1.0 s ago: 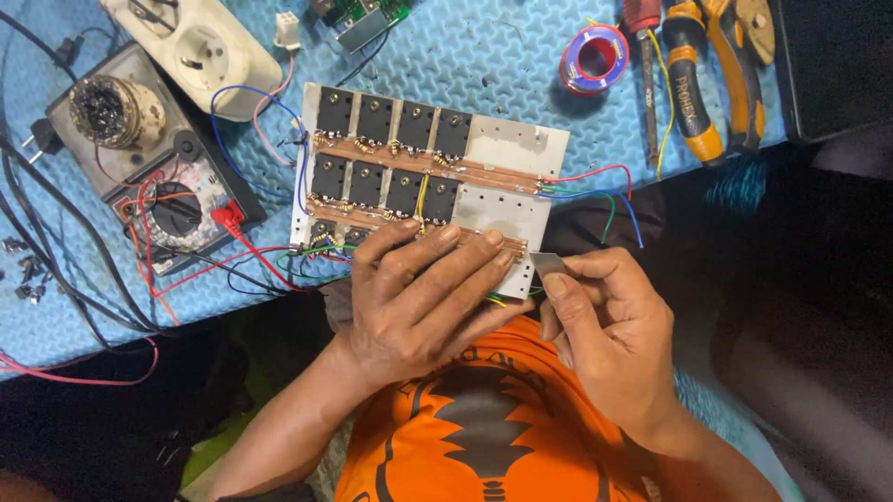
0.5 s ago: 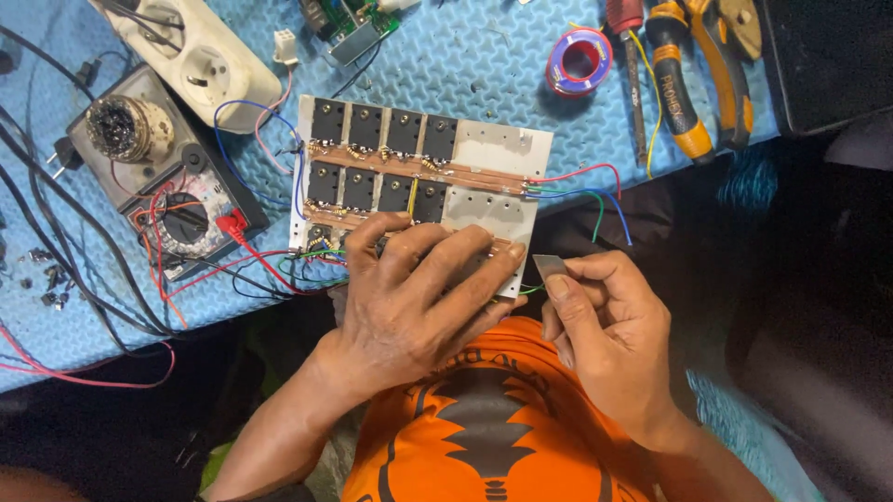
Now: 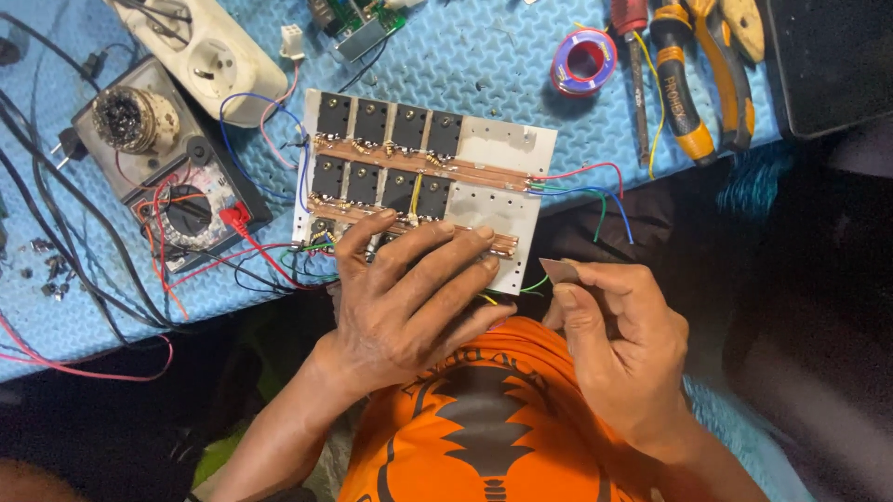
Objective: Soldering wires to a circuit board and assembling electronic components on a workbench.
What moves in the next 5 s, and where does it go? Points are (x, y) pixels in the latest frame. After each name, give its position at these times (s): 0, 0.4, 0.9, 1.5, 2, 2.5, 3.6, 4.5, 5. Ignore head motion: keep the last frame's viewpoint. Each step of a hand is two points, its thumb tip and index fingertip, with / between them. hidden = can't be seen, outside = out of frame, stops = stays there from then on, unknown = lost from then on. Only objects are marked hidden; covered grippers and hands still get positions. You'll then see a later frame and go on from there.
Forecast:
small grey metal cutter blade: (560, 271) (552, 271) (549, 270) (535, 248) (534, 248) (534, 246) (533, 245) (582, 250) (599, 274)
left hand: (517, 300)/(495, 265) (520, 288)/(501, 253) (516, 289)/(494, 264) (514, 291)/(486, 253) (513, 291)/(484, 256) (510, 290)/(493, 244) (510, 293)/(494, 245) (506, 292)/(493, 270) (513, 297)/(499, 268)
right hand: (569, 294)/(574, 275) (564, 293)/(570, 279) (561, 292)/(567, 269) (546, 268)/(541, 243) (548, 262)/(544, 240) (548, 262)/(542, 238) (560, 257)/(548, 233) (595, 259)/(585, 245) (610, 286)/(601, 271)

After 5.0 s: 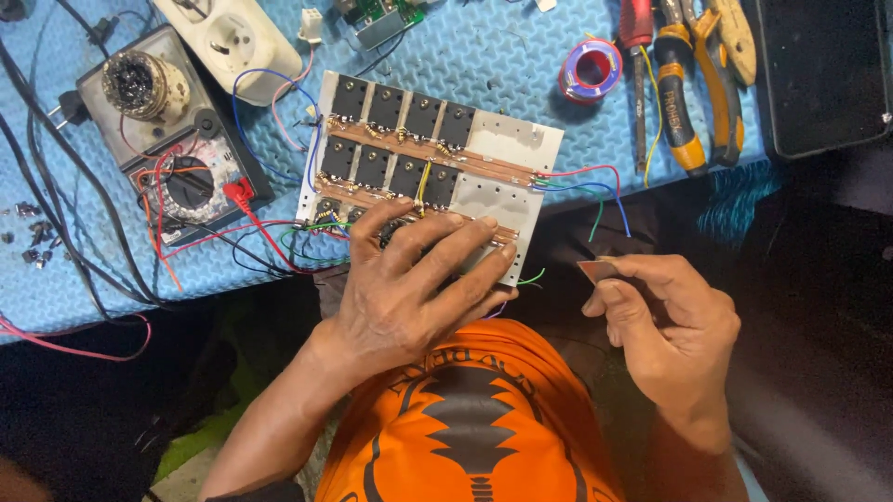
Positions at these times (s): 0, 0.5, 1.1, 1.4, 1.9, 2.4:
small grey metal cutter blade: (597, 271) (565, 270) (523, 263) (555, 232) (540, 251) (535, 248)
left hand: (516, 284)/(505, 255) (516, 288)/(509, 241) (510, 286)/(490, 242) (511, 285)/(491, 244) stops
right hand: (607, 282)/(599, 268) (576, 299)/(576, 277) (538, 270)/(532, 254) (574, 251)/(568, 230) (556, 270)/(556, 238) (554, 270)/(552, 236)

